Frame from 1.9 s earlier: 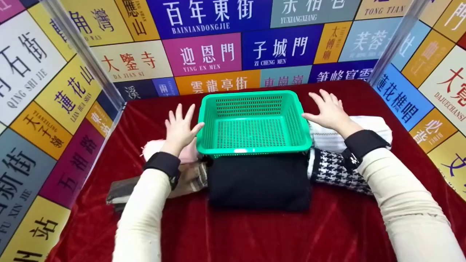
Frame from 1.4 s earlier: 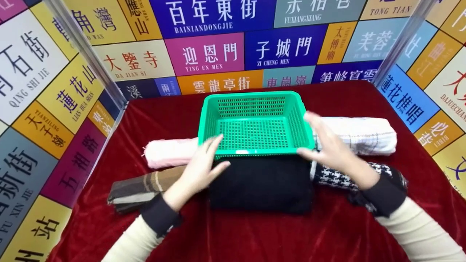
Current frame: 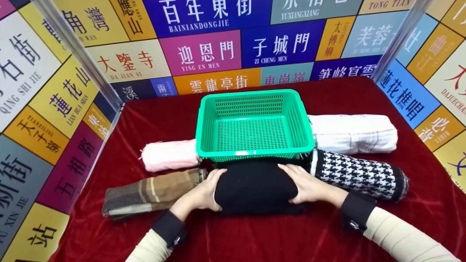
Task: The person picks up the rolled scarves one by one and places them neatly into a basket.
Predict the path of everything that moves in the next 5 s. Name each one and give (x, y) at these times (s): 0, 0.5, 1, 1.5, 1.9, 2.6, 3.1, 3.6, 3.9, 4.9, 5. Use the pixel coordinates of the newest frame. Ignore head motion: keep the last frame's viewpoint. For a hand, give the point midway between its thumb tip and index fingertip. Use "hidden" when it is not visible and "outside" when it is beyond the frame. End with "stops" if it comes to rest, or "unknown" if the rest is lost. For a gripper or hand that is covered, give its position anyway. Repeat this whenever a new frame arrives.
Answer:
black rolled scarf: (257, 188) (258, 186) (260, 182) (263, 165) (265, 132) (254, 94) (253, 107) (254, 114) (255, 118) stops
left hand: (229, 186) (230, 184) (227, 182) (222, 171) (217, 139) (216, 90) (220, 96) (223, 104) (226, 106) (234, 90) (235, 82)
right hand: (289, 180) (289, 177) (296, 174) (308, 156) (320, 119) (302, 72) (292, 85) (289, 100) (283, 106) (283, 90) (283, 81)

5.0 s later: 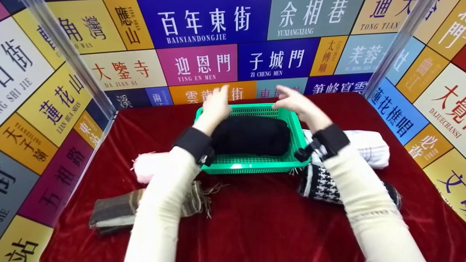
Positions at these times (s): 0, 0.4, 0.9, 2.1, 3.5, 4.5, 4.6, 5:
houndstooth rolled scarf: (328, 186) (328, 186) (328, 186) (350, 192) (257, 200) stops
left hand: (232, 95) (228, 129) (226, 197) (232, 213) (238, 184) (238, 195) stops
right hand: (279, 96) (306, 117) (346, 166) (362, 186) (268, 186) (280, 188) stops

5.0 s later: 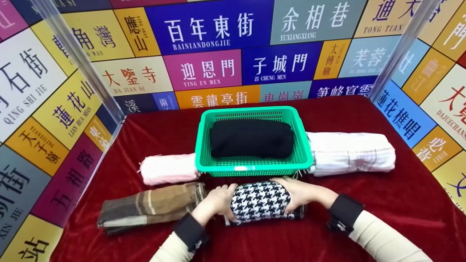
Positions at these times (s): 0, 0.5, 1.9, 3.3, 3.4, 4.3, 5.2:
houndstooth rolled scarf: (261, 201) (260, 201) (254, 137) (251, 155) stops
left hand: (240, 200) (240, 200) (224, 128) (235, 153) (236, 151) (166, 195) (155, 199)
right hand: (283, 193) (282, 192) (283, 123) (270, 152) (273, 149) (325, 188) (336, 190)

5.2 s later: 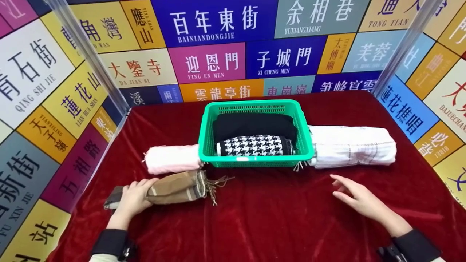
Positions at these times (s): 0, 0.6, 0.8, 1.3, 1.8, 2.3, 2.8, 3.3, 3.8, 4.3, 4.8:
brown plaid rolled scarf: (158, 190) (188, 186) (220, 183) (272, 184) (275, 185) (269, 185) (270, 184) (271, 185) (266, 145) (256, 108) (256, 118)
left hand: (160, 187) (187, 179) (217, 177) (270, 176) (262, 181) (241, 184) (241, 188) (240, 185) (231, 145) (222, 105) (231, 111)
right hand: (336, 181) (339, 179) (336, 175) (328, 170) (305, 174) (299, 180) (305, 179) (305, 179) (309, 139) (290, 103) (285, 116)

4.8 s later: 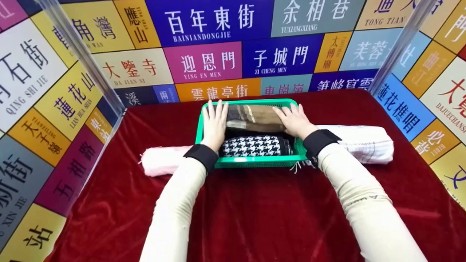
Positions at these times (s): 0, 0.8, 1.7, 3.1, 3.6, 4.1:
white checked rolled scarf: (352, 143) (352, 143) (352, 143) (368, 147) (290, 201) (264, 192)
left hand: (227, 111) (227, 123) (244, 181) (230, 175) (235, 166) (246, 170)
right hand: (282, 116) (281, 119) (343, 140) (364, 139) (294, 183) (265, 179)

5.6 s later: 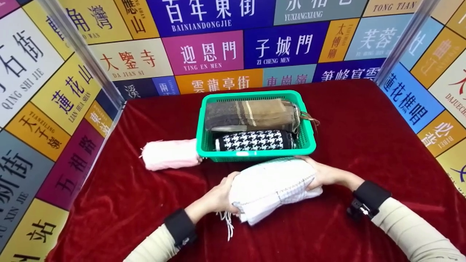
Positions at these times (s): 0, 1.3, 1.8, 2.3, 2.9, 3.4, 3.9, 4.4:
white checked rolled scarf: (274, 188) (258, 149) (257, 125) (255, 131) stops
left hand: (245, 190) (218, 138) (222, 116) (221, 128) (221, 129) (181, 132) (182, 152) (183, 151)
right hand: (305, 169) (298, 138) (294, 118) (290, 129) (289, 130) (316, 153) (320, 181) (321, 181)

